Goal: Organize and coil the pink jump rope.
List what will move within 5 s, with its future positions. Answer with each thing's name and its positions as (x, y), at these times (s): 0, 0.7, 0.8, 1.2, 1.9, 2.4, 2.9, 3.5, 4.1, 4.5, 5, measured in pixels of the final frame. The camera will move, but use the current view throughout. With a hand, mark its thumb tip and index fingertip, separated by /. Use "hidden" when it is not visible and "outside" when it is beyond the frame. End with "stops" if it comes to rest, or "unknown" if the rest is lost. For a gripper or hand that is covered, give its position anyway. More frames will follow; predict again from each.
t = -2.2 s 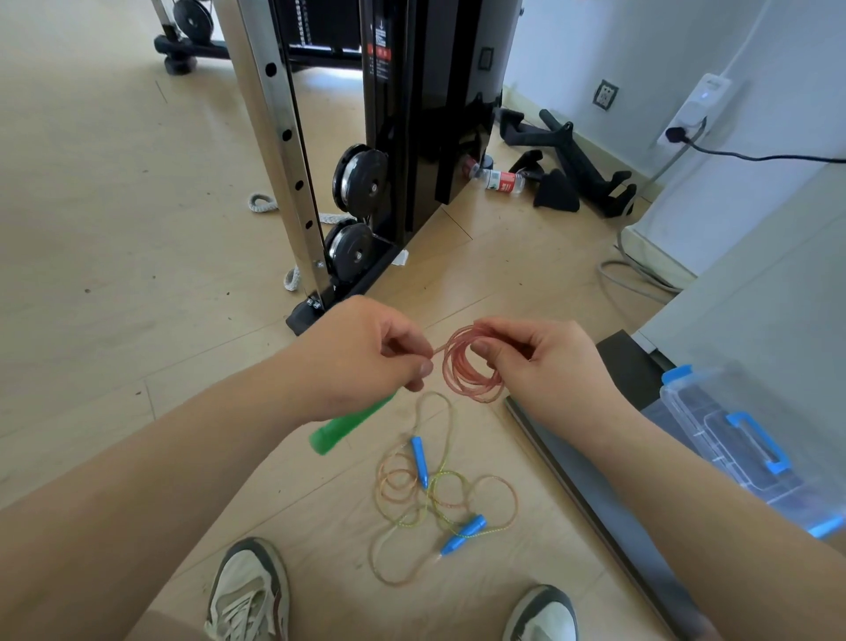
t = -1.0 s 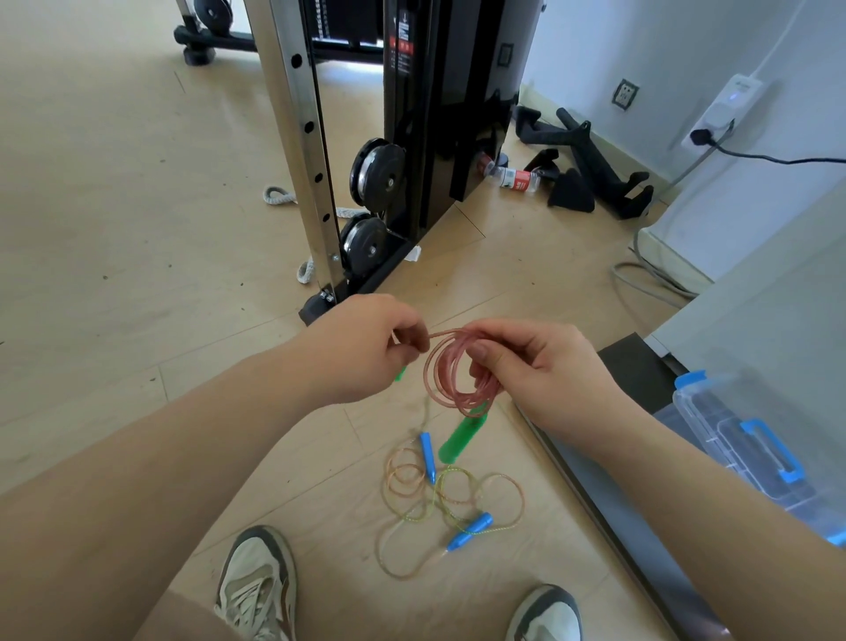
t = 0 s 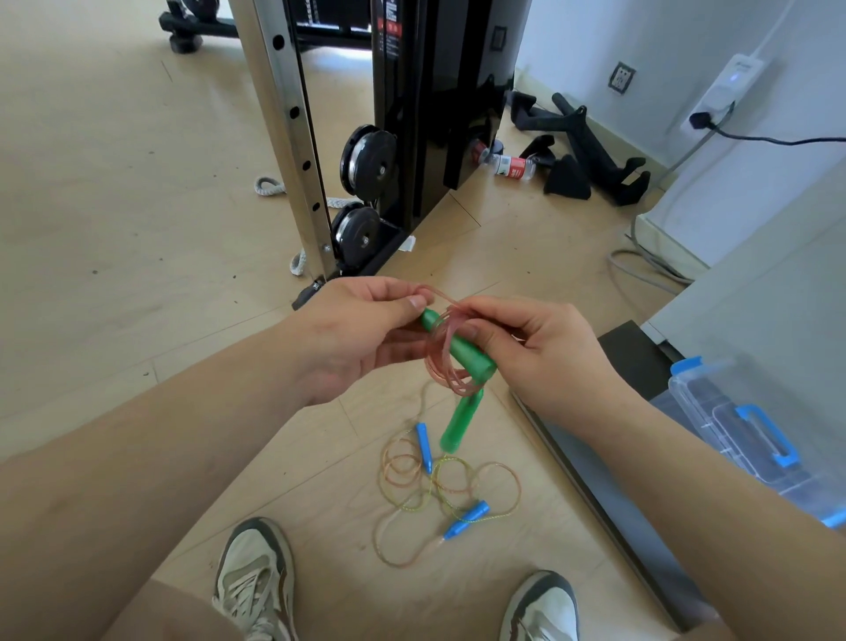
pink jump rope with green handles: (456, 358) (468, 341) (465, 341) (444, 371) (454, 350) (448, 346) (462, 356) (459, 358) (463, 354) (473, 349) (485, 324)
left hand: (422, 303)/(437, 306) (437, 395)/(446, 329) (410, 372)/(429, 325) (448, 369)/(461, 321) (439, 332)/(445, 330) (430, 333)/(436, 326) (455, 348)/(463, 341) (444, 346)/(455, 342) (446, 336)/(459, 335) (465, 331)/(479, 325) (464, 302)/(477, 298)
right hand: (470, 325)/(447, 317) (484, 314)/(464, 312) (483, 315)/(466, 314) (453, 347)/(429, 338) (463, 337)/(467, 319) (493, 380)/(482, 377) (500, 323)/(501, 318) (505, 306)/(524, 305) (460, 351)/(487, 347) (485, 340)/(488, 320) (518, 358)/(499, 351)

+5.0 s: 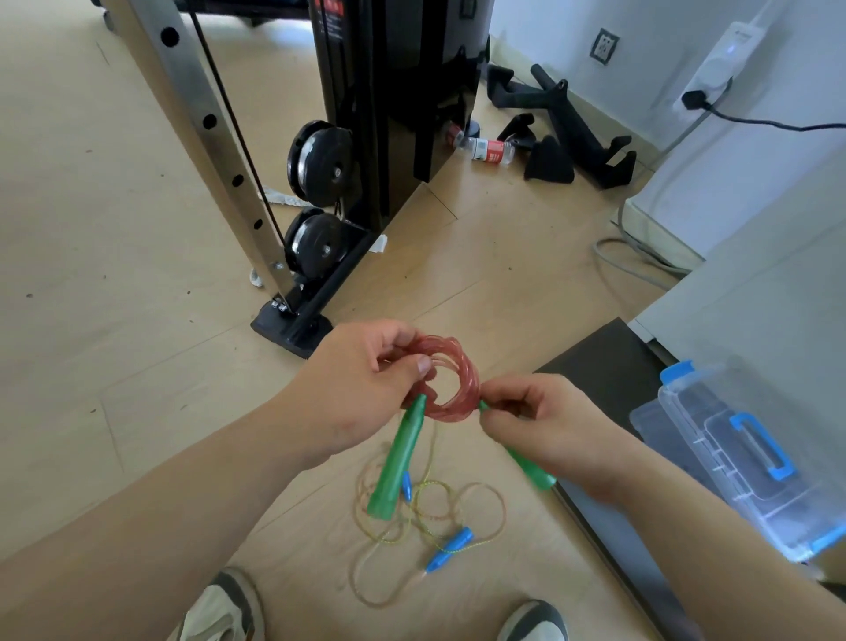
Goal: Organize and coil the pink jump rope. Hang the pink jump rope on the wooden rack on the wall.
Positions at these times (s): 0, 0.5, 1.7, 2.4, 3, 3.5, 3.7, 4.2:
pink jump rope with green handles: (446, 381) (569, 244) hidden hidden outside outside outside outside
left hand: (420, 357)/(435, 351) (558, 236)/(548, 218) unknown
right hand: (487, 417)/(464, 411) (599, 314)/(557, 260) unknown

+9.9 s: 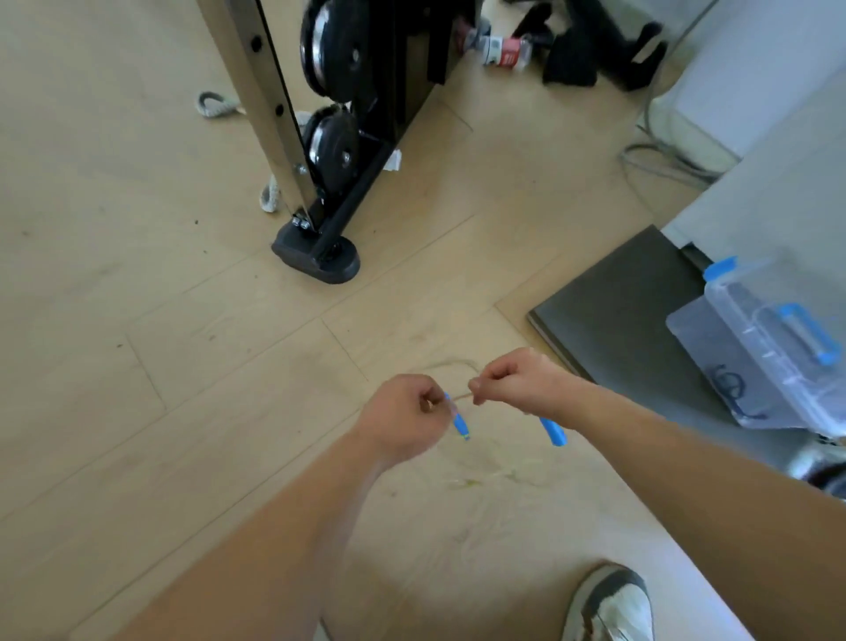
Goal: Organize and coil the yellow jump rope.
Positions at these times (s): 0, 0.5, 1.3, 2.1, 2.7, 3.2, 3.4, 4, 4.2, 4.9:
yellow jump rope with blue handles: (476, 430) (502, 483) (516, 471) (490, 494) (502, 426) (509, 322) (492, 367) (520, 287) (524, 284) (494, 346)
left hand: (451, 406)/(443, 418) (502, 273)/(500, 297) (575, 345)/(551, 370) (554, 371)/(516, 409) (465, 291)/(470, 352) (472, 246)/(476, 297) (457, 229)/(455, 273) (514, 351)/(510, 369) (525, 315)/(524, 347) (419, 237)/(437, 275)
right hand: (470, 384)/(477, 402) (531, 271)/(515, 314) (566, 218)/(548, 235) (518, 241)/(502, 251) (528, 220)/(482, 230) (514, 260)/(483, 275) (472, 275)/(448, 308) (528, 232)/(499, 230) (531, 245)/(515, 289) (492, 281)/(446, 319)

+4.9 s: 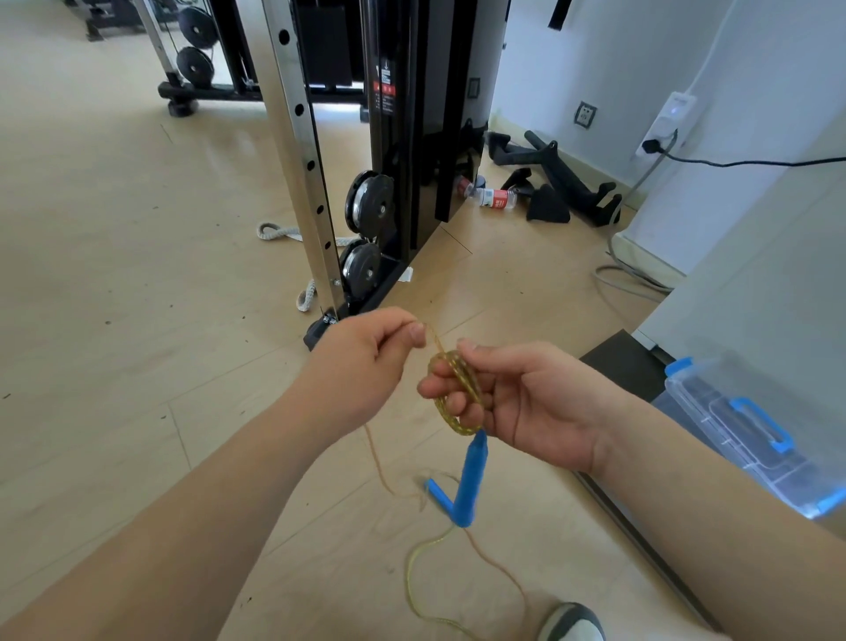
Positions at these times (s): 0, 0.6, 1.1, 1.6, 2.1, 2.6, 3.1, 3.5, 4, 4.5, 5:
yellow jump rope with blue handles: (460, 395) (462, 387) (484, 365) (465, 377) (488, 360) (468, 363) (484, 374) (485, 350) (477, 383) (491, 363) (475, 382)
left hand: (416, 329)/(426, 351) (433, 360)/(437, 383) (466, 370)/(469, 391) (429, 335)/(424, 349) (479, 394)/(480, 413) (440, 359)/(456, 384) (457, 335)/(450, 351) (449, 367)/(455, 395) (443, 326)/(440, 341) (458, 386)/(464, 406) (444, 322)/(438, 332)
right hand: (457, 354)/(430, 376) (458, 343)/(446, 385) (476, 340)/(476, 362) (461, 354)/(439, 365) (494, 345)/(487, 375) (484, 334)/(446, 337) (490, 356)/(464, 369) (507, 328)/(466, 323) (479, 355)/(453, 377) (490, 328)/(472, 336) (471, 350)/(451, 375)

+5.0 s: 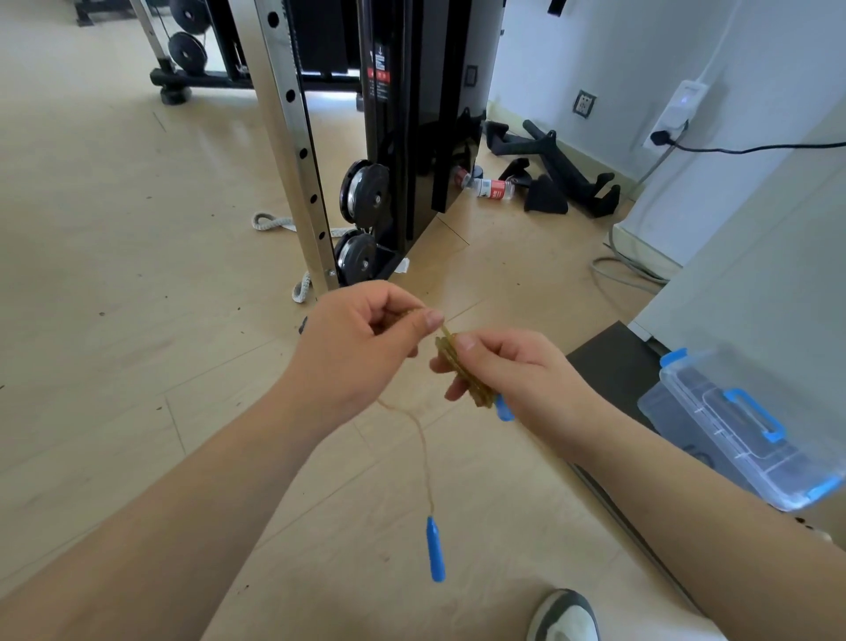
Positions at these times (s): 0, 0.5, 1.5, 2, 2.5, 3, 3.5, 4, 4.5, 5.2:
yellow jump rope with blue handles: (467, 371) (464, 347) (472, 341) (493, 357) (456, 378) (455, 397) (456, 396) (460, 387) (461, 385) (452, 395)
left hand: (436, 311)/(430, 321) (446, 374)/(455, 399) (432, 360)/(443, 377) (463, 378)/(466, 381) (426, 350)/(444, 343) (446, 412)/(478, 359) (436, 384)/(458, 360) (438, 375)/(454, 345) (433, 405)/(441, 347) (425, 348)/(420, 342)
right hand: (464, 339)/(443, 365) (486, 322)/(447, 324) (487, 314)/(451, 317) (487, 349)/(468, 347) (439, 386)/(443, 388) (444, 402)/(433, 398) (435, 404)/(450, 383) (455, 382)/(468, 376) (470, 363)/(447, 366) (452, 360)/(435, 373)

